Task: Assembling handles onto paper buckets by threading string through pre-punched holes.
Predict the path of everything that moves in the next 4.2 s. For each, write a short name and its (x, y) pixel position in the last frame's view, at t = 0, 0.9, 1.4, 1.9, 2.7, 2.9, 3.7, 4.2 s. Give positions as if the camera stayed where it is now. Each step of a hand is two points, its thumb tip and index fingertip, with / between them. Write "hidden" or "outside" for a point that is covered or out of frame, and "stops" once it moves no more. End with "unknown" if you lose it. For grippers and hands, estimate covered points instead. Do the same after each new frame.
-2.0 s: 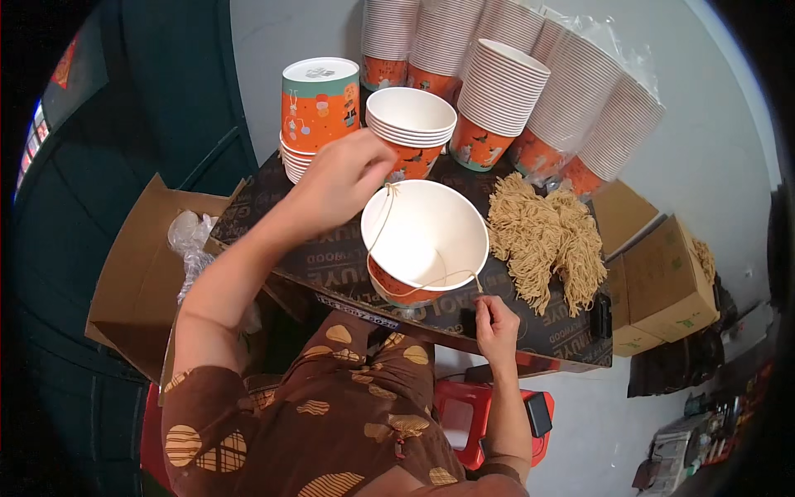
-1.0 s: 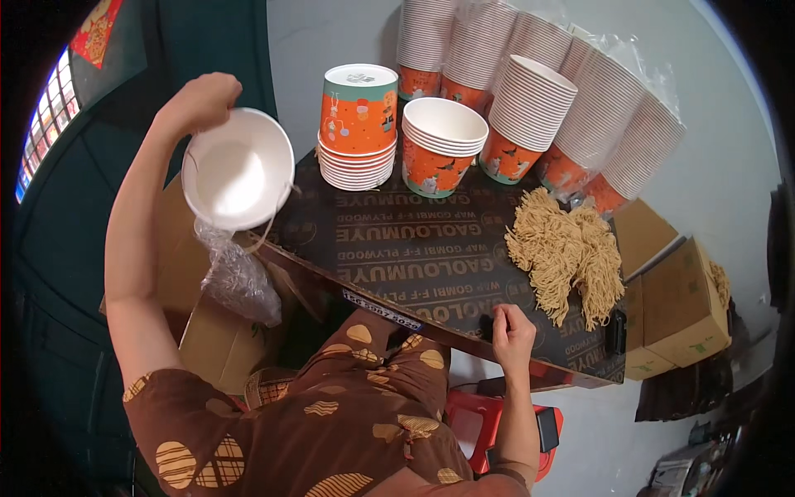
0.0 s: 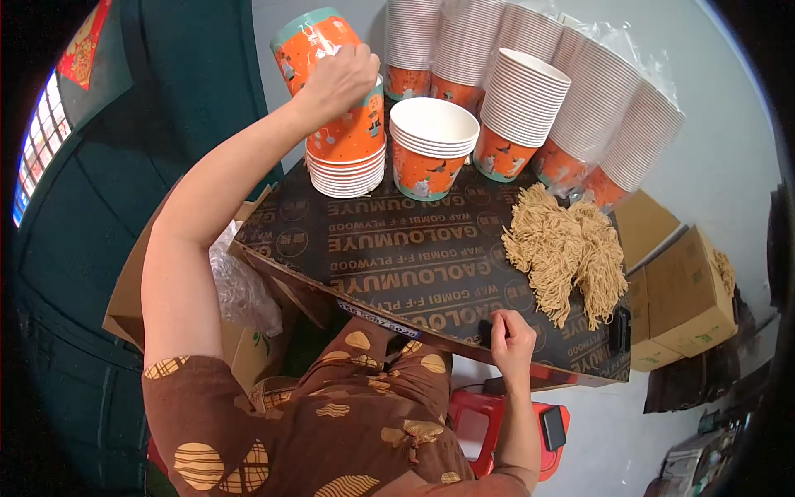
orange paper bucket with string handle: (319, 57) (347, 104) stops
orange paper bucket: (435, 123) (435, 123) (435, 123) (455, 128) (452, 123) (451, 124) (457, 138) (443, 137)
short stack of orange paper buckets: (431, 159) (431, 159) (431, 159) (431, 159) (431, 159) (431, 159) (450, 175) (437, 173)
left hand: (360, 69)/(359, 67) (366, 158)/(360, 155) (410, 190)/(401, 154) (456, 147)/(455, 147) (442, 129)/(441, 127) (441, 132)/(439, 129) (444, 151)/(447, 149) (447, 166)/(440, 155)

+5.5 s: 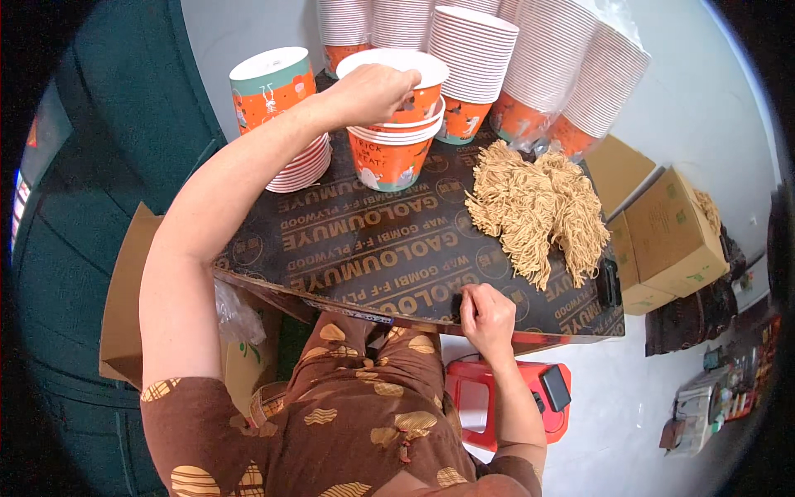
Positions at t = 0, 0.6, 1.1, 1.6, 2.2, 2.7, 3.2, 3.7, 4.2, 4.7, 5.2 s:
orange paper bucket: (395, 84) (416, 208) (405, 247) stops
left hand: (407, 96)/(402, 88) (412, 288)/(412, 279) (441, 387)/(461, 353) (300, 392)/(350, 440) (570, 451)/(582, 451) (574, 464)/(596, 416) outside/(519, 496) (371, 476)/(444, 460) (323, 376)/(353, 372) (351, 294)/(370, 269) (359, 290)/(376, 269)
right hand: (468, 295)/(468, 293) (468, 294)/(469, 293) (482, 292)/(478, 291) (499, 309)/(492, 309) (528, 326)/(518, 325) (535, 332)/(527, 331) (542, 321)/(534, 319) (540, 271)/(538, 266) (529, 259)/(527, 252) stops

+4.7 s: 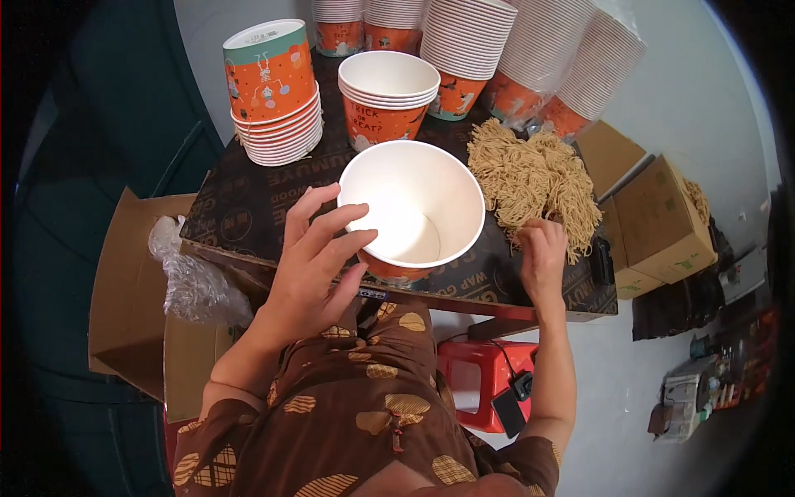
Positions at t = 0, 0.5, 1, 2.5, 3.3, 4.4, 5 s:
piece of tan string: hidden hidden (493, 248) (468, 262) (463, 257) (456, 255) (451, 249)
left hand: (349, 265)/(370, 236) (356, 261)/(375, 237) (362, 254)/(368, 236) (367, 205)/(386, 189) (428, 235)/(439, 230) (431, 234)/(426, 235) (432, 237)/(436, 235)
right hand: (525, 239)/(525, 234) (526, 237)/(520, 231) (505, 251)/(500, 246) (459, 264)/(459, 265) (454, 257)/(456, 252) (443, 257)/(448, 255) (444, 249)/(448, 251)

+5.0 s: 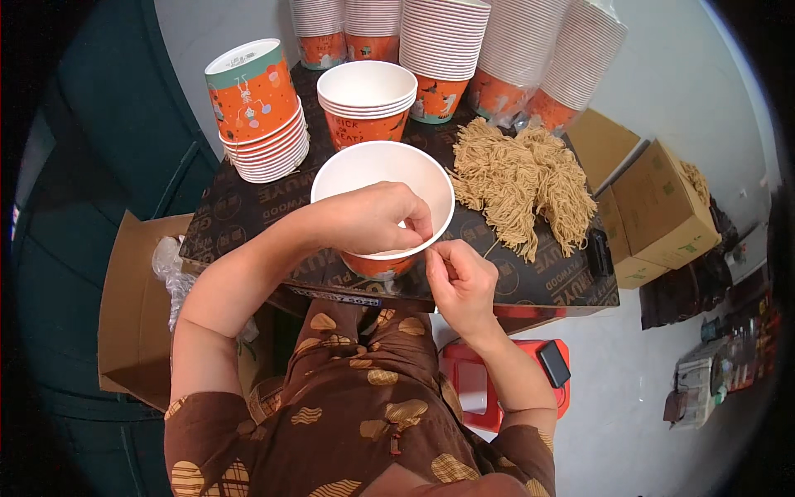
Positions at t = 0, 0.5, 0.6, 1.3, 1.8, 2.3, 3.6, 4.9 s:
piece of tan string: (436, 252) (435, 263) (436, 264) (436, 253) (437, 247) (438, 247) (449, 226) (427, 240)
left hand: (415, 242)/(420, 240) (412, 230)/(408, 231) (413, 229)/(409, 231) (415, 225)/(406, 229) (423, 234)/(416, 240) (431, 234)/(428, 238) (433, 239)/(435, 235) (429, 307)/(450, 299)
right hand: (429, 253)/(433, 255) (438, 272)/(441, 270) (439, 274)/(442, 271) (443, 257)/(446, 247) (448, 251)/(448, 244) (450, 252)/(450, 249) (462, 247)/(459, 237) (429, 264)/(427, 238)

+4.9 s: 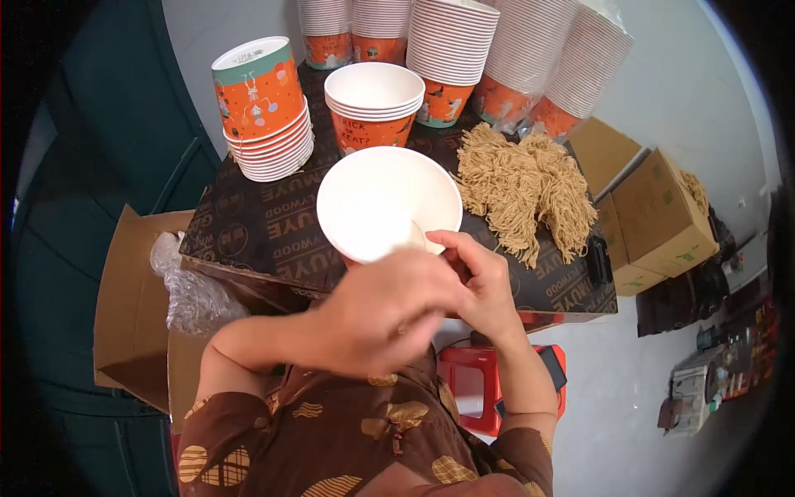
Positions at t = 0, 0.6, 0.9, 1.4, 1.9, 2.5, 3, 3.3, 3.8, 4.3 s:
piece of tan string: (432, 244) (431, 274) (430, 274) (430, 275) (434, 267) (439, 275) (437, 271) (437, 271) (438, 266) (440, 244)
left hand: (436, 311)/(457, 304) outside (353, 487)/(395, 495) (394, 490)/(408, 485) (404, 247)/(400, 203) (400, 247)/(397, 243) (411, 235)/(407, 238) (407, 252)/(401, 253) (405, 244)/(389, 242) (423, 237)/(414, 241)
right hand: (434, 268)/(433, 242) (435, 263)/(441, 249) (437, 260)/(442, 249) (435, 262)/(441, 248) (442, 273)/(453, 220) (444, 290)/(451, 276) (447, 286)/(447, 275) (444, 285)/(446, 276) (447, 273)/(450, 268) (449, 245)/(451, 247)

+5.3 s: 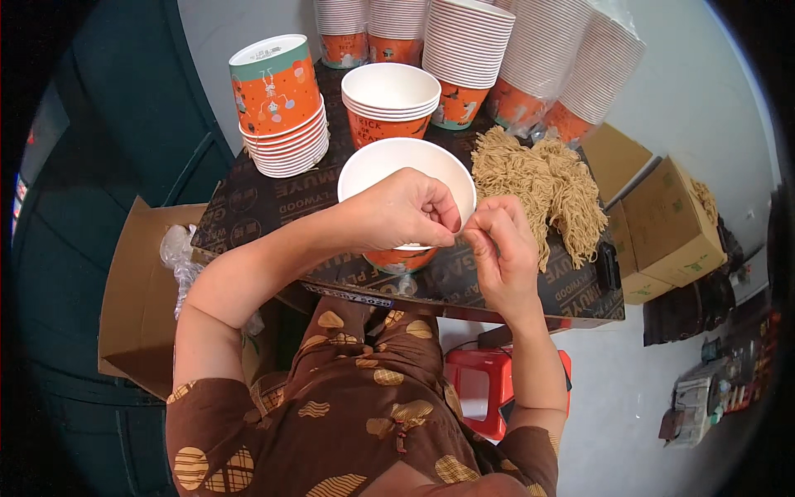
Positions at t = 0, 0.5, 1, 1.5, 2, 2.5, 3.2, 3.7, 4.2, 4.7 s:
piece of tan string: (460, 232) (463, 223) (461, 223) (456, 227) (455, 227) (459, 225) (456, 234) (449, 245) stops
left hand: (448, 244)/(452, 232) (451, 231)/(448, 228) (449, 235)/(447, 229) (443, 238)/(442, 230) (437, 240)/(436, 232) (442, 243)/(442, 234) (437, 234)/(436, 230) (434, 223)/(429, 219) (434, 224)/(429, 220) (429, 243)/(430, 234)
right hand: (465, 232)/(473, 227) (480, 240)/(474, 231) (458, 240)/(463, 232) (451, 246)/(455, 241) (461, 237)/(462, 223) (459, 238)/(457, 225) (453, 249)/(458, 245) (458, 268)/(458, 264) (461, 258)/(463, 254) (454, 244)/(457, 240)

